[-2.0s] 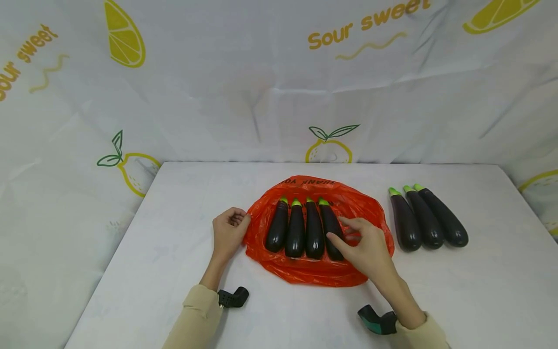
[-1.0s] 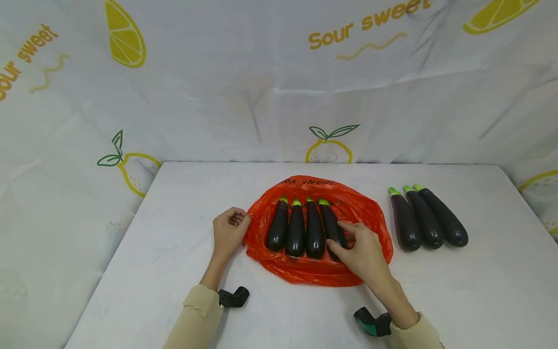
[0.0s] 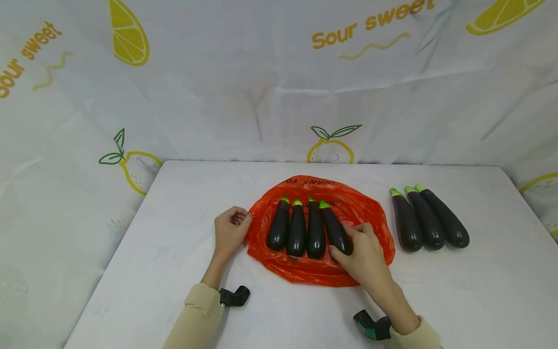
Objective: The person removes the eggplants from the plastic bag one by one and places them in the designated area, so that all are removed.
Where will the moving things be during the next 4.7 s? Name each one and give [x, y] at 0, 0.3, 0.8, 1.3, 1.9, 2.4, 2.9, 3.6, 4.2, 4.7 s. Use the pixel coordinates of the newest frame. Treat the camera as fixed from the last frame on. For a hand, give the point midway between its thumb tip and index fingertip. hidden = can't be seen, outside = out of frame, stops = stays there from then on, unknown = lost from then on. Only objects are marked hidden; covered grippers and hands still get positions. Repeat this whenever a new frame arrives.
dark purple eggplant: [336, 229] [337, 228] [336, 228] [338, 227] [341, 226] [344, 225] [351, 221] [364, 217] [384, 213] [408, 207]
right hand: [344, 239] [345, 236] [345, 236] [349, 234] [351, 234] [356, 235] [364, 232] [378, 229] [398, 224] [423, 219]

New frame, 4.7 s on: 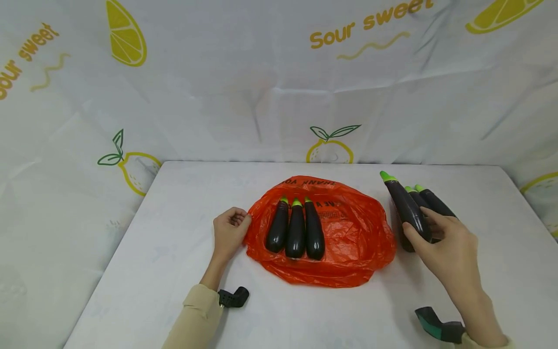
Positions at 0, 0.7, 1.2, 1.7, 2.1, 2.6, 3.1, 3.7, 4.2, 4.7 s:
dark purple eggplant: [407, 207] [449, 202] [463, 203] [470, 206] [468, 211] [466, 212] [464, 213] [464, 213] [463, 216] [466, 217]
right hand: [423, 220] [469, 214] [485, 215] [490, 218] [491, 223] stops

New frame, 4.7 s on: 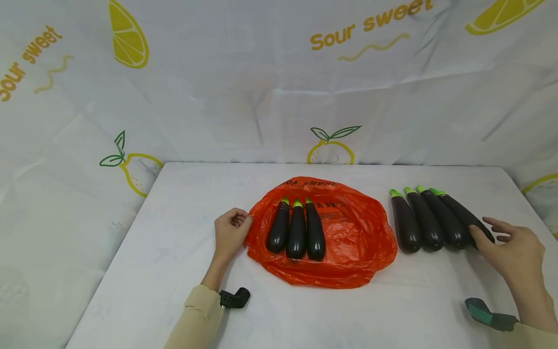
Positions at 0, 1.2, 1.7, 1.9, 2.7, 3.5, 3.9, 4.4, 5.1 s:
dark purple eggplant: [315, 231] [315, 231] [315, 231] [315, 231] [315, 231] [315, 231] [315, 231] [315, 231] [334, 225]
right hand: [494, 227] [447, 214] [424, 214] [413, 214] [371, 216] [340, 224] [323, 231] [323, 235] [344, 234]

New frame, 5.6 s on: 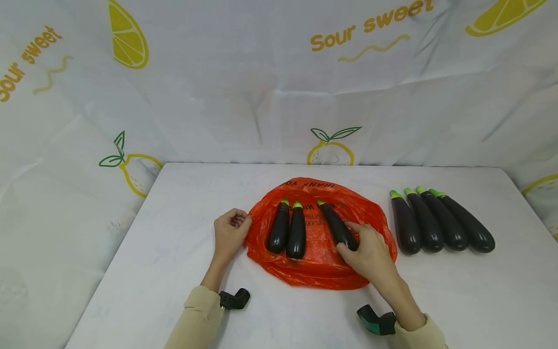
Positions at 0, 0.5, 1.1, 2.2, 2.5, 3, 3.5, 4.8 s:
dark purple eggplant: [338, 228] [336, 227] [337, 225] [357, 226] [366, 223] [401, 212] [429, 205] [490, 203]
right hand: [349, 236] [345, 238] [348, 235] [372, 236] [383, 234] [418, 227] [445, 220] [515, 215]

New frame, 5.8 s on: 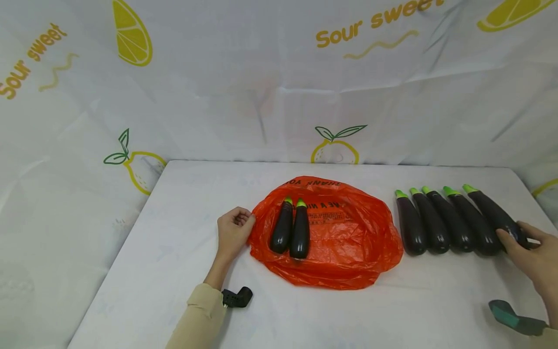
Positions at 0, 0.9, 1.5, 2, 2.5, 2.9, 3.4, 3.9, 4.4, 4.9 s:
right hand: [529, 229] [529, 232] [513, 209] [466, 203] [418, 205] [381, 209] [347, 215] [318, 226] [305, 233] [314, 233]

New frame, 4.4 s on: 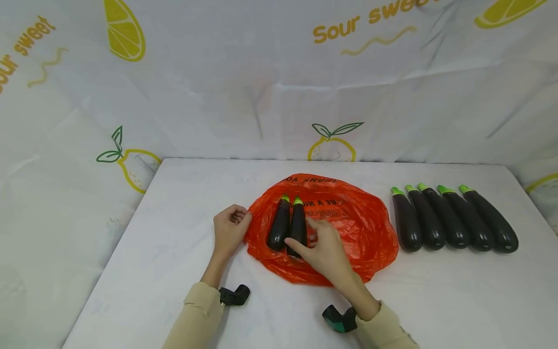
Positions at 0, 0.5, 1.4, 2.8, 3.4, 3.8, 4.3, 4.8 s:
dark purple eggplant: [297, 228] [303, 224] [327, 223] [356, 240] [412, 254] [432, 263] [445, 280] [452, 295]
right hand: [302, 231] [311, 231] [335, 230] [366, 250] [422, 264] [444, 275] [463, 295] [468, 314]

